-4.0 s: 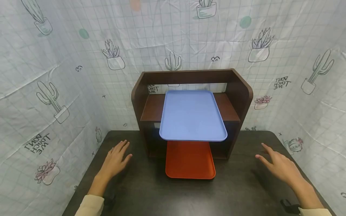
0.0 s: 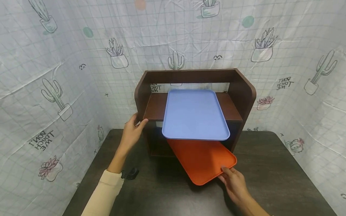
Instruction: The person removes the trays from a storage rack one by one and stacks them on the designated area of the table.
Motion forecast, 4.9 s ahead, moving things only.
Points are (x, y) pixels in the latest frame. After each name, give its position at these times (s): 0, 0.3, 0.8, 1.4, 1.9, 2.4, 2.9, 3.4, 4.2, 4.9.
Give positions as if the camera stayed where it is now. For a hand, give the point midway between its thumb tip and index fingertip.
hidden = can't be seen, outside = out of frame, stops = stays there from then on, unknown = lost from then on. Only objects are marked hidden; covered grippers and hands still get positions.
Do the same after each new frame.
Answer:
orange plastic tray: (198, 156) (198, 158) (196, 163) (197, 168) (198, 174) (197, 180) (196, 184) (196, 187) stops
right hand: (227, 163) (231, 163) (232, 162) (234, 161) (232, 165) (232, 171) (229, 174) (227, 176) (231, 174) (231, 174)

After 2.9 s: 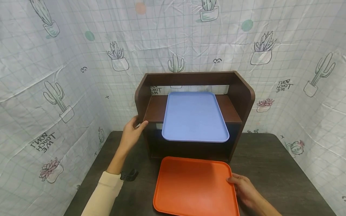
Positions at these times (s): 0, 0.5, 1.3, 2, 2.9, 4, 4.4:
right hand: (229, 176) (227, 178) (231, 177) (231, 176) (229, 159) (220, 140) (217, 136)

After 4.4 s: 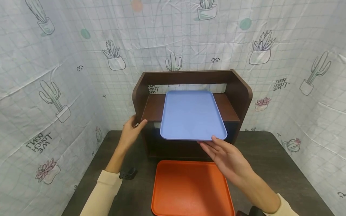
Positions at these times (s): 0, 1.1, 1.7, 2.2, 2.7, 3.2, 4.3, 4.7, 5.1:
light blue plastic tray: (192, 113) (197, 114) (198, 114) (200, 115) (199, 116) (199, 118) (199, 122) (197, 125) (197, 130)
right hand: (215, 134) (219, 126) (222, 127) (226, 128) (228, 128) (229, 128) (241, 130) (244, 133) (246, 134)

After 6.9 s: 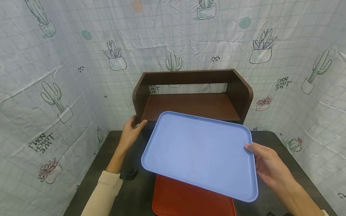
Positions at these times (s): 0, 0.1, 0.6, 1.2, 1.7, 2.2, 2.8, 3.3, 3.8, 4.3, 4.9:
light blue plastic tray: (201, 152) (201, 154) (200, 161) (199, 169) (199, 170) (199, 173) (197, 178) (197, 181) (197, 184) (195, 186) (193, 187)
right hand: (249, 146) (249, 147) (245, 152) (242, 156) (241, 158) (238, 160) (236, 166) (234, 169) (233, 173) (230, 176) (227, 176)

